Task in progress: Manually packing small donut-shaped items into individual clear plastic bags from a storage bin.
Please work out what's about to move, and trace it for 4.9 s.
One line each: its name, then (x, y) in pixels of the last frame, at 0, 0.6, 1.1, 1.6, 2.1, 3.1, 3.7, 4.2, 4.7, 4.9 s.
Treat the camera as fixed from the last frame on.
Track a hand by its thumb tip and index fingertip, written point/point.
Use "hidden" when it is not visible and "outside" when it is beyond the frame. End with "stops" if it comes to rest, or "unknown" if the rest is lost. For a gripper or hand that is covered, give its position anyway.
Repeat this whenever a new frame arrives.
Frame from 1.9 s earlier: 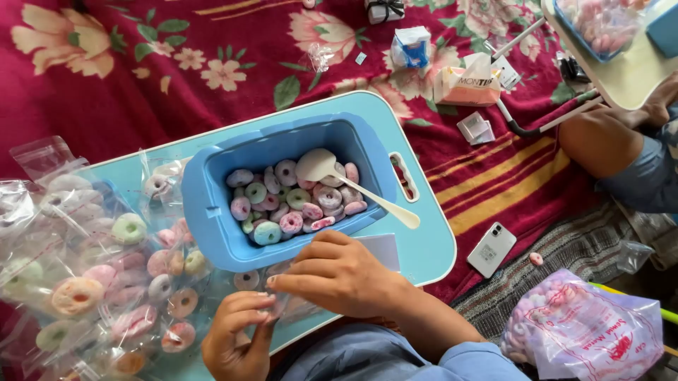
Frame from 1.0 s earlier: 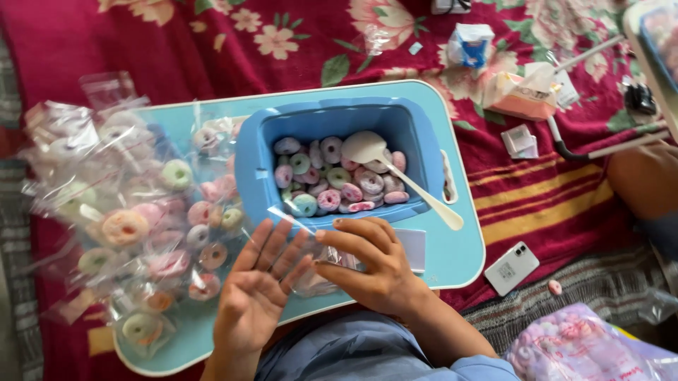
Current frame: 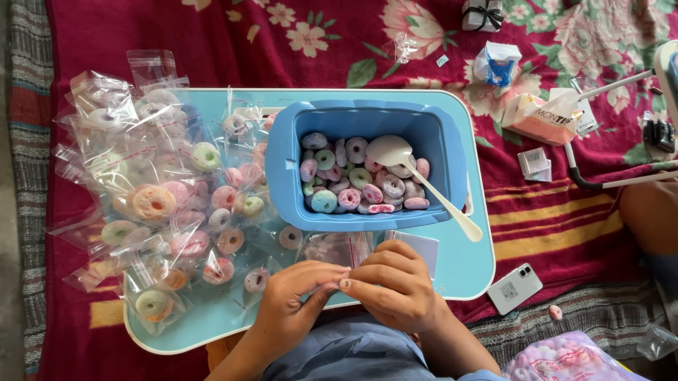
small clear zip bag: (337, 273) (332, 263) (333, 270) (336, 278) (341, 303) (330, 265) (329, 264) (333, 268) (342, 236) (358, 171)
left hand: (334, 285)/(348, 280) (329, 276)/(326, 272) (336, 288)/(331, 273) (335, 291)/(337, 279) (323, 291)/(350, 269) (333, 286)/(320, 283) (334, 283)/(327, 281) (323, 276)/(316, 274) (332, 243)/(324, 237) (346, 168)/(342, 169)
right hand: (347, 289)/(343, 284) (346, 271)/(343, 274) (335, 287)/(344, 280) (340, 307)/(339, 285) (343, 283)/(344, 294) (345, 269)/(341, 278) (348, 271)/(340, 279) (326, 184)/(329, 182) (317, 183)/(317, 178) (321, 183)/(320, 186)

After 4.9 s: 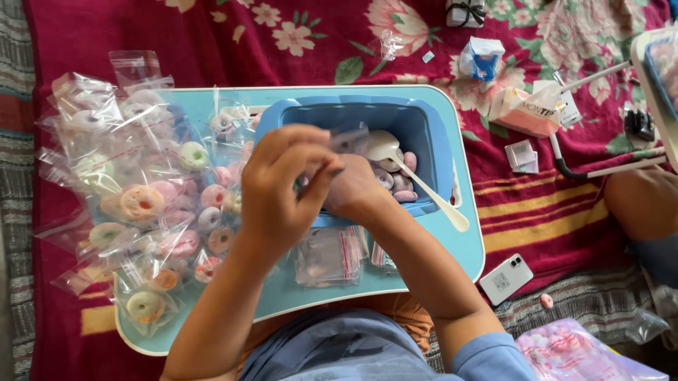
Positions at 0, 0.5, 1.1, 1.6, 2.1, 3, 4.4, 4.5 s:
small clear zip bag: (345, 161) (338, 137) (341, 144) (337, 142) (337, 141) (335, 142) (231, 161) (227, 161)
pink mini donut: hidden (383, 113) (336, 140) (332, 143) (330, 151) (327, 150) (221, 176) (218, 176)
left hand: (334, 159)/(330, 160) (329, 140)/(326, 146) (334, 151)/(337, 150) (329, 148)/(334, 145) (322, 143)/(323, 146) (341, 167)/(318, 98) (237, 174)/(216, 165) (233, 178)/(211, 164)
right hand: (312, 179)/(311, 182) (398, 120)/(393, 97) (355, 138)/(332, 126) (348, 141)/(333, 136) (324, 161)/(325, 142) (346, 145)/(344, 151) (352, 140)/(385, 91) (352, 140)/(383, 91)

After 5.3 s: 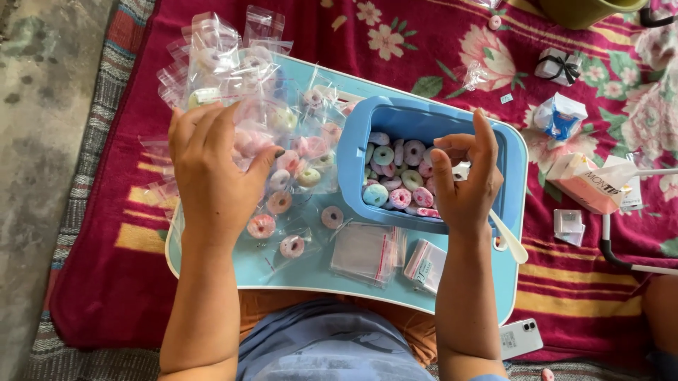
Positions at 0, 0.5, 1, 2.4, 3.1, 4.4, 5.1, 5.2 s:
small clear zip bag: (260, 132) (298, 150) (288, 159) stops
pink mini donut: (252, 141) (287, 159) (287, 166) stops
small clear zip bag: (362, 252) (362, 252) (378, 255) (442, 125) (440, 144) (444, 126) (434, 123) (430, 125)
left hand: (280, 147)/(246, 106) (304, 145)/(297, 149) (369, 254)/(382, 250) (422, 104)/(424, 109) (444, 129)/(449, 135) (427, 117)/(439, 113) (444, 121)/(444, 115) (447, 134)/(446, 122)
right hand: (440, 150)/(477, 117) (435, 152)/(469, 118) (431, 154)/(458, 120) (441, 149)/(477, 111) (444, 148)/(479, 116) (445, 145)/(474, 113) (442, 136)/(464, 109) (445, 138)/(460, 111)

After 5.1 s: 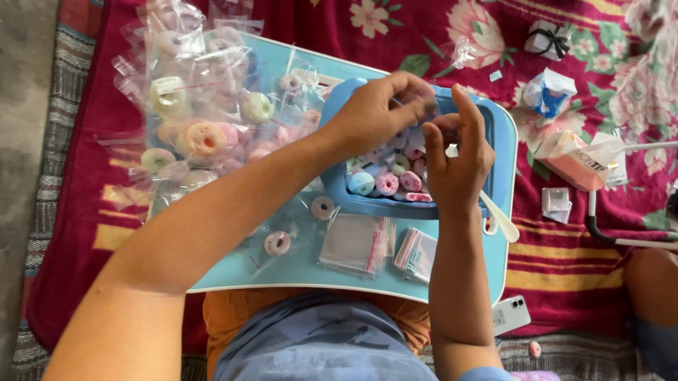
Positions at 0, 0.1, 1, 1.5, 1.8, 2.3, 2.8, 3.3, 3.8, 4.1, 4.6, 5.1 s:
small clear zip bag: (424, 109) (419, 111) (429, 116) (426, 125) (421, 128) (433, 119) (437, 115) (439, 113) (416, 73) (431, 93) (428, 105) (436, 111)
left hand: (434, 106)/(434, 99) (437, 120)/(436, 107) (428, 105)/(431, 117) (430, 118)/(428, 112) (431, 117)/(430, 113) (427, 115)/(435, 124) (422, 107)/(432, 124) (424, 109)/(433, 122) (396, 74)/(413, 80) (417, 86)/(426, 93) (415, 92)/(421, 94) (422, 104)/(431, 104)
right hand: (432, 123)/(455, 92) (435, 124)/(451, 95) (430, 125)/(457, 91) (422, 131)/(438, 113) (419, 133)/(438, 101) (437, 129)/(456, 97) (433, 130)/(465, 95) (441, 126)/(470, 95) (397, 174)/(389, 146) (389, 171)/(379, 134) (425, 125)/(438, 107) (433, 126)/(453, 111)

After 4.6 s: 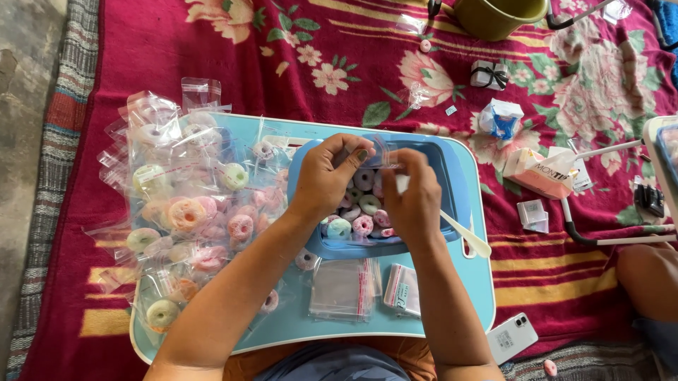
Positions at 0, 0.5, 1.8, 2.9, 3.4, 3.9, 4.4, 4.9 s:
small clear zip bag: (379, 155) (386, 159) (383, 169) stops
left hand: (365, 147)/(370, 148) (373, 155)/(381, 154) (381, 163)/(386, 170) (379, 160)/(385, 169) (378, 160)/(384, 169) (379, 159)/(386, 168) (379, 160)/(385, 169) (379, 166)/(383, 170)
right hand: (382, 170)/(390, 154) (386, 172)/(400, 158) (413, 164)/(410, 149) (407, 165)/(406, 148) (404, 166)/(406, 147) stops

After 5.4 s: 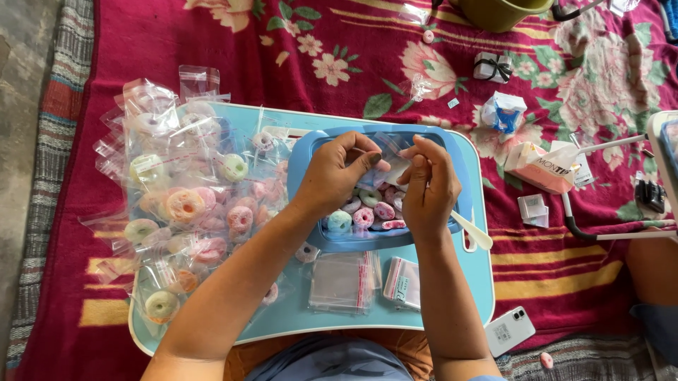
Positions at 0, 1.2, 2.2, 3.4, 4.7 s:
right hand: (422, 157)/(415, 140) (388, 158)/(408, 135) (401, 156)/(404, 139) stops

